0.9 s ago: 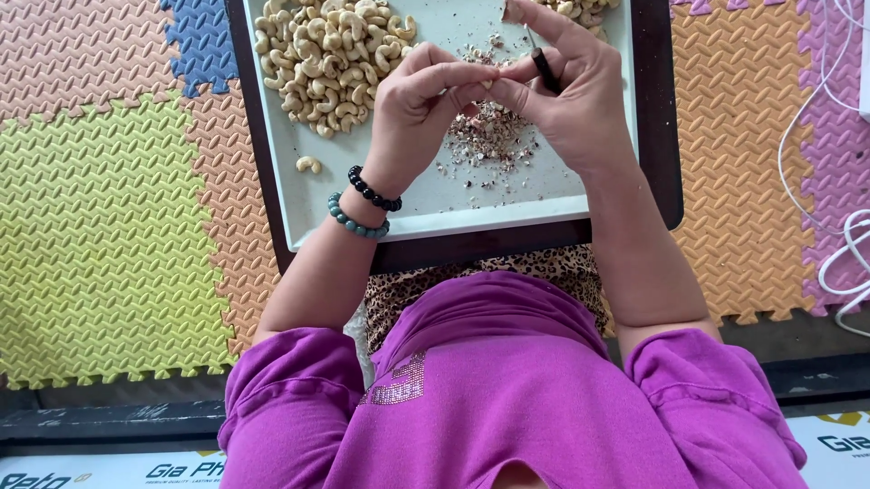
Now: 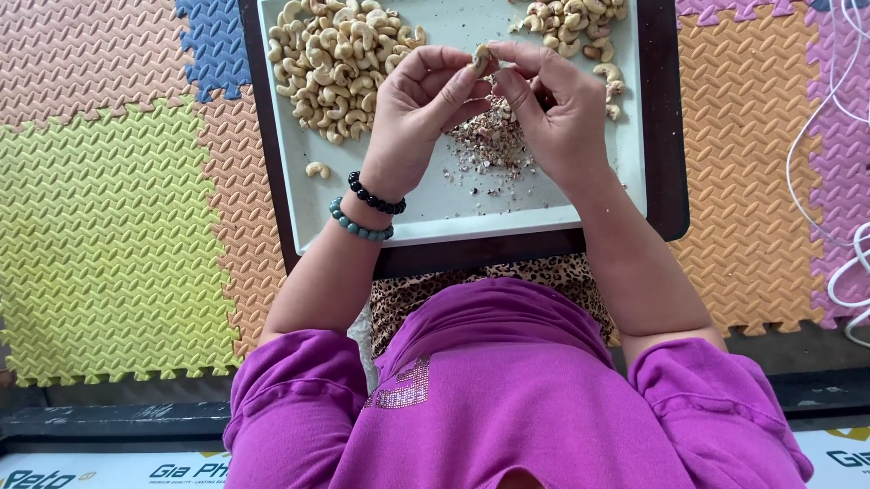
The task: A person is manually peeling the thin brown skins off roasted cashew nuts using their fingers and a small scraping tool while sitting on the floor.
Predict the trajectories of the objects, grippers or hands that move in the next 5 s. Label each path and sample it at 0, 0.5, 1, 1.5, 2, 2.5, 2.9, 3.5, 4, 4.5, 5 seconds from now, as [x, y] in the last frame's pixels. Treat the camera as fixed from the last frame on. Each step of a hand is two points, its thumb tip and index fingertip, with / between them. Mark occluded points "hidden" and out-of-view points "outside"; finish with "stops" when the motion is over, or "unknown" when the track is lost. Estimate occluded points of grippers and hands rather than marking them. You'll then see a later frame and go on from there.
cashew nut: [483, 60] [478, 68] [478, 66] [473, 76] [475, 73] [480, 76] [475, 81] [474, 78] [467, 67] [470, 70] [476, 77]
small black-handled scraping knife: [542, 96] [536, 106] [575, 115] [535, 115] [575, 111] [534, 111] [564, 119] [530, 108] stops
left hand: [464, 79]/[467, 61] [475, 96]/[475, 54] [467, 95]/[473, 70] [469, 102]/[473, 68] [465, 101]/[472, 79] [474, 103]/[469, 63] [474, 105]/[469, 75] [456, 81]/[463, 58] [470, 97]/[461, 44] [473, 99]/[467, 50] [474, 103]/[472, 57]
right hand: [490, 79]/[493, 48] [483, 96]/[490, 55] [488, 88]/[481, 65] [480, 105]/[483, 64] [494, 93]/[480, 71] [478, 101]/[484, 61] [486, 94]/[480, 66] [486, 97]/[480, 76] [478, 94]/[477, 66] [482, 93]/[486, 61] [482, 91]/[485, 69]

